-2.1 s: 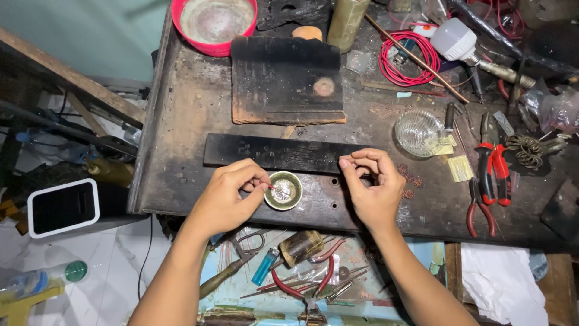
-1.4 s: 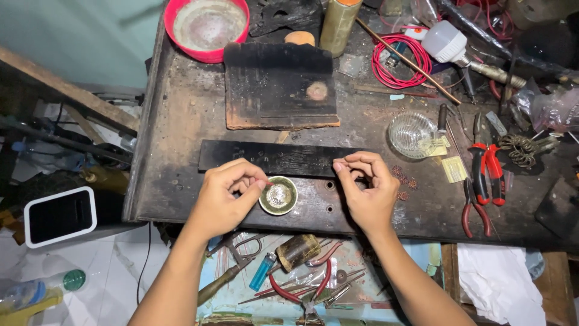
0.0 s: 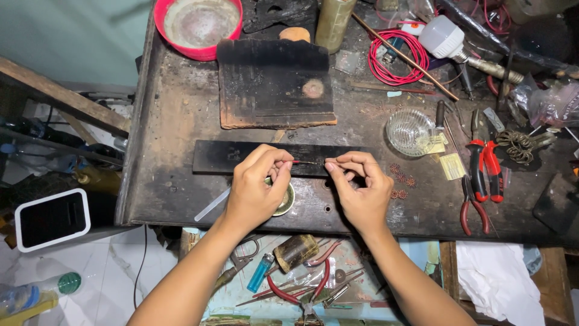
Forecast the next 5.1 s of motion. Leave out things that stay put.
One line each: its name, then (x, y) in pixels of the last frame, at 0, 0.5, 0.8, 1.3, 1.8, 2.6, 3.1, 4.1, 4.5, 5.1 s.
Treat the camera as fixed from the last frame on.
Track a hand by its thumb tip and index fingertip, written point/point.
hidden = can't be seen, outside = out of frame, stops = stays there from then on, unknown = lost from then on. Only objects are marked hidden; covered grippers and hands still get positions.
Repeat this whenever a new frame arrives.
thin red-handled pick tool: (300, 162) (300, 162) (300, 162) (299, 162) (299, 162) (299, 162) (299, 162) (298, 162) (263, 189) (267, 192)
left hand: (286, 163)/(292, 160) (286, 163)/(292, 160) (286, 163)/(292, 160) (286, 162)/(290, 161) (286, 162)/(290, 161) (286, 163)/(290, 161) (286, 163)/(290, 161) (285, 163)/(289, 160) (251, 186)/(256, 183) (256, 190)/(260, 189)

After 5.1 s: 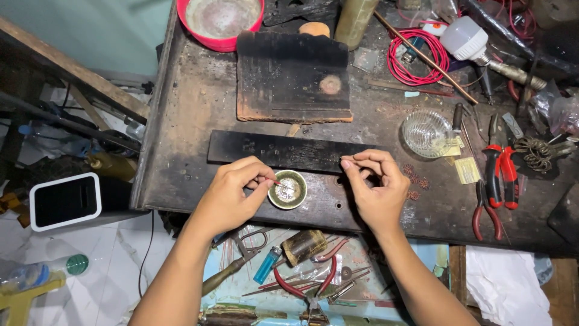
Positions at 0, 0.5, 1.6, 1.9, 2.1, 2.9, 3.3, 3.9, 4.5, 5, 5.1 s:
thin red-handled pick tool: (280, 185) (278, 187) (311, 156) stops
left hand: (270, 183)/(274, 182) (265, 184)/(272, 184) (296, 157)/(302, 154) stops

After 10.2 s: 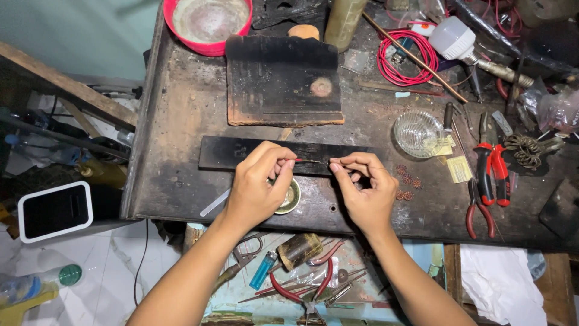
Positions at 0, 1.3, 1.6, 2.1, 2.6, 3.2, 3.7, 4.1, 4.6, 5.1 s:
thin red-handled pick tool: (302, 160) (273, 190) (274, 190) (299, 158) (305, 160) (305, 160) (304, 159) (267, 182) (273, 187) (273, 190)
left hand: (290, 161)/(295, 160) (263, 187)/(269, 186) (263, 187)/(268, 187) (286, 159)/(292, 158) (291, 159)/(297, 158) (292, 160)/(297, 158) (289, 159)/(295, 157) (259, 179)/(263, 178) (263, 184)/(268, 183) (262, 187)/(268, 188)

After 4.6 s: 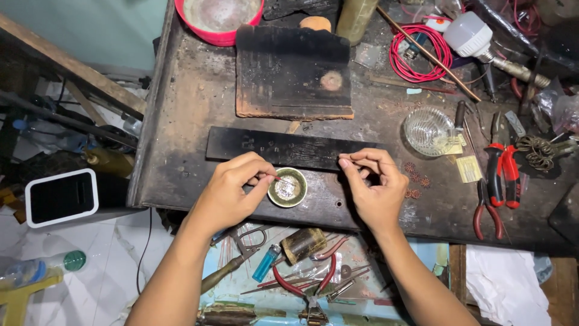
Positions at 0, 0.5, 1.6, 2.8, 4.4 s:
thin red-handled pick tool: (280, 180) (281, 184) (280, 180) (312, 153) (310, 154)
left hand: (271, 177)/(276, 176) (270, 180)/(275, 181) (269, 179)/(274, 179) (297, 152)/(303, 150) (297, 151)/(303, 150)

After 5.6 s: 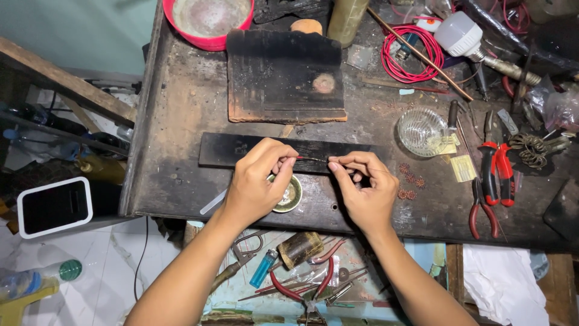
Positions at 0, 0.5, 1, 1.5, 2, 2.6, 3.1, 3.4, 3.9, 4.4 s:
thin red-handled pick tool: (304, 158) (303, 157) (303, 158) (303, 158) (302, 158) (268, 175) (271, 179) (271, 182) stops
left hand: (291, 156)/(297, 155) (291, 156)/(296, 154) (290, 156)/(296, 155) (290, 156)/(296, 155) (289, 156)/(295, 155) (258, 174)/(261, 173) (261, 177)/(264, 178) (260, 180)/(264, 180) (263, 180)/(267, 179) (263, 183)/(267, 183)

